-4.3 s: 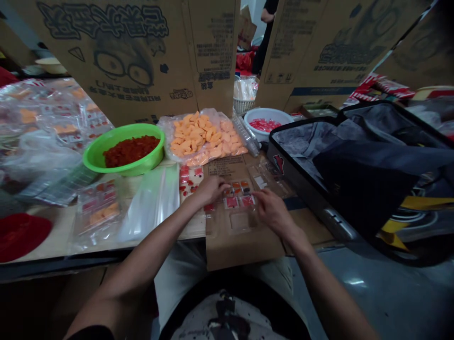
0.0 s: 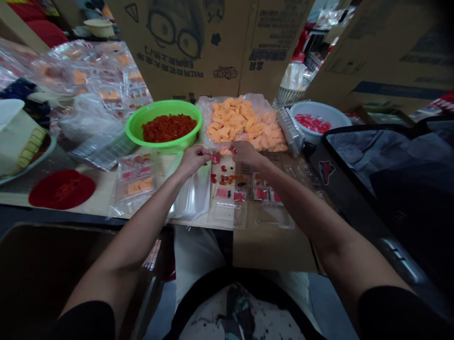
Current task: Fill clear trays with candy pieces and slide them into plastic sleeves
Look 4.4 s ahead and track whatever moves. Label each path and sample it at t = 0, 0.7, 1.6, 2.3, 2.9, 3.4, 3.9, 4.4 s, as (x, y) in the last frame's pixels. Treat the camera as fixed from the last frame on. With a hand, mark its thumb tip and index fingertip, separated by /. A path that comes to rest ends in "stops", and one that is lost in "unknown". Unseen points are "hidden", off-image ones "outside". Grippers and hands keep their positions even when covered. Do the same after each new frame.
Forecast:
orange mango-shaped candies: hidden hidden hidden (219, 172) (223, 212) (220, 217) (223, 208) (221, 201)
orange mango-shaped candies: hidden hidden hidden (244, 174) (232, 208) (228, 217) (231, 211) (232, 212)
left hand: (210, 159)/(208, 158) (259, 175)/(261, 178) (220, 133)/(220, 127) (214, 166)/(222, 162) (221, 227)/(226, 223) (212, 214)/(223, 209) (221, 214)/(222, 210) (217, 206)/(225, 198)
right hand: (236, 158)/(232, 151) (261, 193)/(257, 174) (254, 144)/(248, 136) (249, 174)/(243, 168) (240, 218)/(234, 207) (238, 223)/(229, 217) (237, 226)/(228, 219) (241, 227)/(230, 220)

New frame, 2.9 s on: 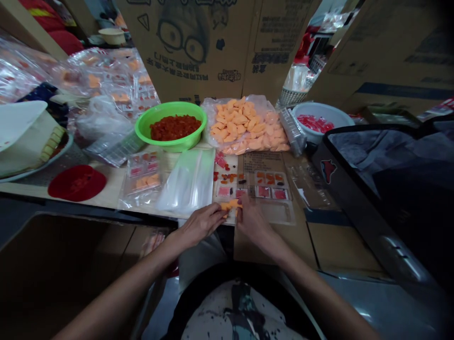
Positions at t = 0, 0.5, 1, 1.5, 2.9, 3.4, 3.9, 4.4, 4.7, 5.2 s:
orange mango-shaped candies: (225, 207) (222, 211) (225, 204) (223, 196) (223, 208) stops
orange mango-shaped candies: (234, 203) (230, 212) (233, 206) stops
orange mango-shaped candies: hidden hidden hidden hidden hidden hidden (217, 118) (266, 201) (274, 206) (274, 207)
orange mango-shaped candies: hidden hidden hidden hidden hidden hidden (252, 133) (300, 194) (295, 200) (292, 211)
left hand: (223, 220)/(228, 217) (215, 208)/(225, 204) (223, 208)/(224, 205) (219, 200)/(227, 193) (222, 214)/(225, 208) (217, 136)/(220, 138) (221, 120)/(217, 117) (266, 200)/(262, 191) (271, 207)/(270, 201) (268, 218)/(271, 219)
right hand: (242, 213)/(236, 203) (239, 218)/(231, 213) (239, 220)/(230, 214) (243, 222)/(232, 215) (240, 216)/(236, 212) (244, 143)/(241, 143) (248, 132)/(251, 129) (304, 195)/(299, 190) (295, 204)/(291, 199) (291, 199)/(288, 197)

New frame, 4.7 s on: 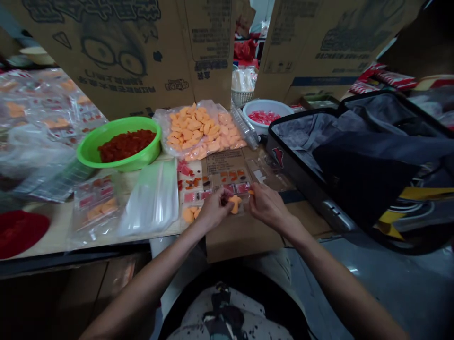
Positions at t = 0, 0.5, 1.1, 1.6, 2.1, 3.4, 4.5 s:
stack of clear plastic lids: (245, 127) (245, 127) (245, 127) hidden hidden (243, 128) (241, 180)
orange mango-shaped candies: (251, 193) (253, 203) (241, 205) stops
left hand: (233, 204)/(232, 199) (233, 215)/(238, 216) (232, 210)/(236, 210) (260, 206)/(259, 178) (217, 143)/(233, 137) (185, 180)/(189, 183) (163, 187)/(164, 179)
right hand: (254, 196)/(251, 192) (252, 192)/(250, 190) (248, 208)/(243, 202) (250, 173)/(235, 174) (224, 166)/(215, 144) (251, 120)/(252, 119) (268, 195)/(247, 170)

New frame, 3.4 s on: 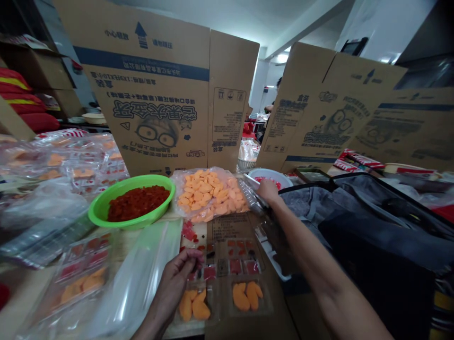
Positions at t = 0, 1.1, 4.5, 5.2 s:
stack of clear plastic lids: (253, 195) (252, 253) (266, 243) (235, 266)
clear plastic lid: hidden (183, 257) (201, 281) (208, 282)
left hand: (201, 255)/(202, 258) (173, 260)/(176, 249) (195, 287)/(191, 269) (240, 268)/(236, 262)
right hand: (261, 190)/(261, 187) (284, 277)/(258, 241) (261, 261)/(263, 229) (238, 290)/(224, 248)

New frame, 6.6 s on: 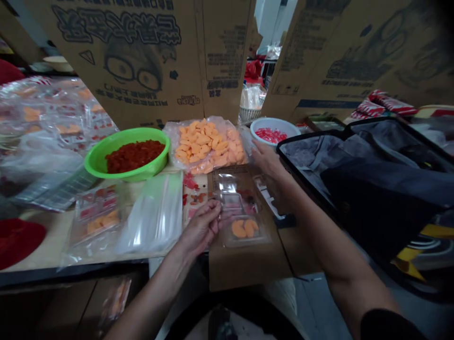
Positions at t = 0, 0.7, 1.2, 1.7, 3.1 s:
clear compartment tray: (196, 211) (196, 211) (198, 226) (208, 226) (212, 214)
clear compartment tray: (242, 215) (242, 215) (238, 217) (251, 232) (251, 232)
clear plastic lid: (196, 210) (196, 210) (196, 227) (206, 226) (212, 213)
clear plastic lid: (235, 201) (240, 211) (238, 217) (250, 231) (250, 231)
orange mango-shaped candies: (191, 240) (191, 240) (199, 242) (205, 244) (208, 226)
orange mango-shaped candies: (204, 236) (204, 236) (210, 241) (222, 236) (219, 226)
orange mango-shaped candies: (239, 229) (237, 230) (236, 232) (260, 245) (260, 245)
orange mango-shaped candies: (250, 227) (250, 227) (244, 237) (257, 256) (257, 256)
left hand: (225, 206)/(222, 208) (235, 243)/(245, 227) (205, 257)/(210, 225) (216, 255)/(213, 235) (163, 220)/(160, 224)
right hand: (253, 150)/(251, 144) (248, 212)/(248, 196) (221, 206)/(217, 191) (224, 204)/(217, 190) (170, 234)/(164, 218)

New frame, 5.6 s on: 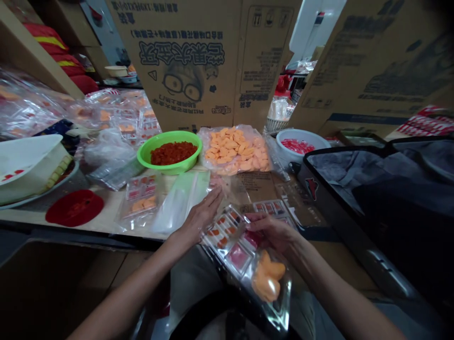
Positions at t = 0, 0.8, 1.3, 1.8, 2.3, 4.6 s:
clear compartment tray: (245, 260) (244, 239) (225, 227) (216, 225) (213, 225) (141, 193)
clear compartment tray: (275, 219) (275, 219) (275, 219) (275, 219) (275, 219) (274, 228)
clear plastic lid: (245, 259) (244, 238) (225, 226) (216, 224) (213, 224) (141, 192)
clear plastic lid: (275, 218) (275, 218) (275, 218) (275, 218) (275, 218) (274, 228)
orange mango-shaped candies: (263, 281) (250, 257) (221, 243) (213, 240) (210, 237) (136, 203)
orange mango-shaped candies: (273, 272) (262, 249) (234, 238) (222, 239) (216, 238) (146, 200)
clear plastic sleeve: (221, 210) (222, 213) (221, 216) (217, 212) (214, 212) (139, 199)
left hand: (215, 212)/(227, 193) (199, 223)/(224, 202) (210, 241)/(218, 212) (213, 256)/(212, 222) (211, 250)/(206, 231) (169, 219)/(174, 207)
right hand: (246, 229)/(242, 227) (246, 217)/(244, 215) (230, 210)/(226, 198) (218, 220)/(212, 208) (209, 215)/(208, 206) (290, 223)/(291, 217)

